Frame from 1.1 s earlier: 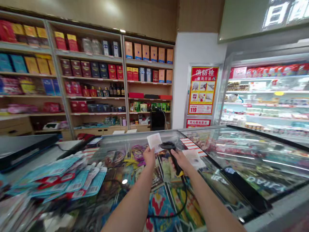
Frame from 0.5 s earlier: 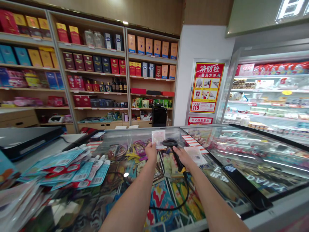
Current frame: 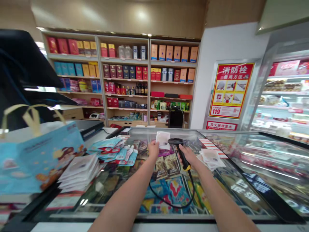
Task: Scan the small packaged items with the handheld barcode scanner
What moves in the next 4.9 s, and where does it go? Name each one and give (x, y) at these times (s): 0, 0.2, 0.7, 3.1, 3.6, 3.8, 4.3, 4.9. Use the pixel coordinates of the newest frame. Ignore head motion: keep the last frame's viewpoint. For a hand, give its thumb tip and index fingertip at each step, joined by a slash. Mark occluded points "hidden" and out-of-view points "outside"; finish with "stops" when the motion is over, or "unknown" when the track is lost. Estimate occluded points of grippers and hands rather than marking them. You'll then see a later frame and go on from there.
black and yellow barcode scanner: (181, 152) (161, 155) (114, 160) (200, 146) (197, 149) (196, 150) (192, 153) (193, 153)
small white sachet: (163, 140) (144, 142) (93, 154) hidden hidden hidden hidden hidden
small white sachet: hidden hidden hidden (188, 149) (179, 147) (173, 141) stops
left hand: (159, 142)/(160, 143) (140, 145)/(141, 144) (85, 158)/(88, 157) (187, 149)/(180, 147) (177, 154)/(172, 150) (168, 145)/(168, 145) (168, 144)/(167, 142) (169, 144)/(168, 141)
right hand: (177, 144)/(178, 152) (157, 146)/(159, 154) (108, 155)/(111, 161) (199, 138)/(197, 143) (194, 142)/(195, 146) (193, 143)/(193, 147) (189, 146)/(190, 152) (189, 147)/(190, 152)

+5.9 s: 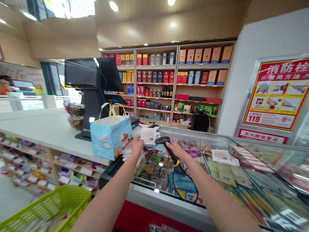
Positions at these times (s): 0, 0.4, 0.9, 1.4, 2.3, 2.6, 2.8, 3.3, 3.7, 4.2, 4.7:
black and yellow barcode scanner: (168, 149) (152, 150) (180, 149) (224, 150) (228, 155) (228, 155) (228, 156) (206, 152) (168, 148) (154, 149) (184, 148)
small white sachet: (161, 141) (134, 145) (134, 144) (134, 144) hidden hidden hidden hidden hidden hidden hidden
small white sachet: (221, 155) (221, 155) (221, 155) (221, 155) (208, 138) (207, 139) (208, 140) (186, 135) (148, 135) (136, 145) (134, 143)
right hand: (165, 142)/(167, 149) (149, 145)/(150, 149) (177, 142)/(178, 149) (221, 142)/(222, 150) (224, 148)/(225, 153) (224, 148)/(223, 153) (224, 148)/(223, 153) (201, 145)/(203, 152) (163, 142)/(166, 148) (149, 144)/(151, 148) (181, 141)/(182, 147)

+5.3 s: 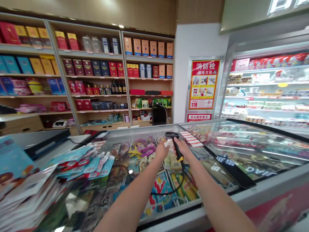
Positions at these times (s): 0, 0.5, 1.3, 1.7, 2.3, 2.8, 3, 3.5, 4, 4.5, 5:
black and yellow barcode scanner: (176, 145) (178, 146) (176, 150) (175, 150) (151, 157) (93, 176) (70, 186) (85, 178) (158, 151) (178, 146) (178, 147)
small white sachet: (168, 144) (166, 141) (159, 138) (159, 138) (136, 144) (70, 160) (44, 174) (26, 190) (26, 190) hidden hidden
small white sachet: hidden hidden hidden hidden hidden hidden hidden hidden hidden (173, 144) (161, 137)
left hand: (168, 146)/(165, 144) (164, 143)/(164, 144) (154, 141)/(155, 141) (154, 141)/(156, 141) (129, 146)/(130, 147) (54, 169)/(58, 170) (22, 182)/(30, 181) (46, 172)/(52, 162) (149, 151)/(148, 147) (173, 147)/(169, 143) (157, 138)/(155, 138)
right hand: (173, 137)/(173, 143) (176, 139)/(176, 145) (172, 144)/(173, 149) (172, 143)/(173, 149) (146, 149)/(149, 157) (84, 169)/(89, 176) (59, 179)/(66, 187) (75, 171)/(81, 177) (155, 142)/(156, 150) (176, 139)/(176, 144) (176, 140)/(175, 145)

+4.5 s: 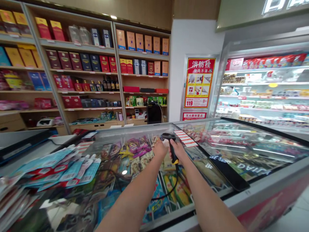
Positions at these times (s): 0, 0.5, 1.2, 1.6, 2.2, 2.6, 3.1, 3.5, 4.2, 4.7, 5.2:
black and yellow barcode scanner: (171, 147) (171, 148) (168, 151) (155, 156) (68, 188) (62, 192) (129, 162) (170, 146) (170, 148) (167, 151) (164, 153)
small white sachet: (166, 144) (154, 137) (153, 137) (135, 141) (14, 181) outside outside outside hidden hidden hidden
small white sachet: hidden (163, 149) (163, 149) (163, 149) (163, 149) (163, 149) (163, 149) (162, 146) (156, 141) (152, 137) (147, 140)
left hand: (167, 147)/(163, 143) (150, 138)/(148, 138) (150, 141)/(148, 138) (132, 144)/(131, 142) outside/(2, 184) outside (116, 156)/(117, 147) (163, 148)/(155, 144) unknown
right hand: (169, 139)/(169, 145) (169, 141)/(168, 146) (165, 143)/(166, 149) (151, 147)/(152, 154) (59, 179)/(65, 190) (49, 183)/(57, 191) (125, 152)/(126, 162) (168, 138)/(167, 143) (167, 140)/(167, 145) (164, 144)/(165, 150) (162, 144)/(161, 151)

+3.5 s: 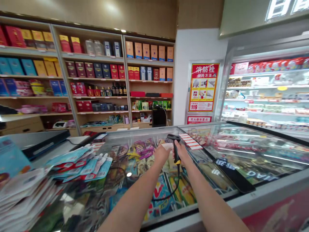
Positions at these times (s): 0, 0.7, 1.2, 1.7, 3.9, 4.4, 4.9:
black and yellow barcode scanner: (175, 148) (175, 149) (173, 152) (170, 153) (146, 158) (164, 142) (157, 145)
small white sachet: (168, 147) (162, 142) (158, 139) (154, 141) (73, 197) (72, 193) (64, 201)
right hand: (173, 139)/(172, 145) (173, 141)/(172, 146) (169, 145)/(170, 151) (168, 145)/(167, 152) (141, 152)/(142, 154) (161, 140)/(163, 142) (150, 147)/(154, 149)

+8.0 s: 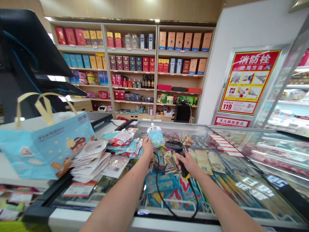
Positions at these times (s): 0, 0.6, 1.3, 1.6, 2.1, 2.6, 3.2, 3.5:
black and yellow barcode scanner: (180, 157) (180, 157) (237, 157) (236, 159) (216, 152) (175, 147) (171, 153) (168, 158)
blue spouted pouch: (155, 136) (156, 136) (210, 145) (214, 146) (219, 151) stops
red and white spouted pouch: (123, 137) (123, 137) (123, 137) (123, 137) (123, 137) (124, 136) (141, 132) (144, 134)
left hand: (152, 135)/(152, 136) (153, 135)/(153, 136) (209, 144)/(211, 143) (215, 144)/(216, 146) (179, 140)/(179, 138) (127, 136)/(119, 133) (134, 131)/(134, 133) (137, 135)/(138, 137)
right hand: (174, 153)/(177, 157) (174, 153)/(177, 156) (231, 148)/(233, 155) (230, 151)/(233, 158) (209, 145)/(212, 152) (169, 141)/(173, 148) (166, 150)/(169, 154) (163, 154)/(166, 158)

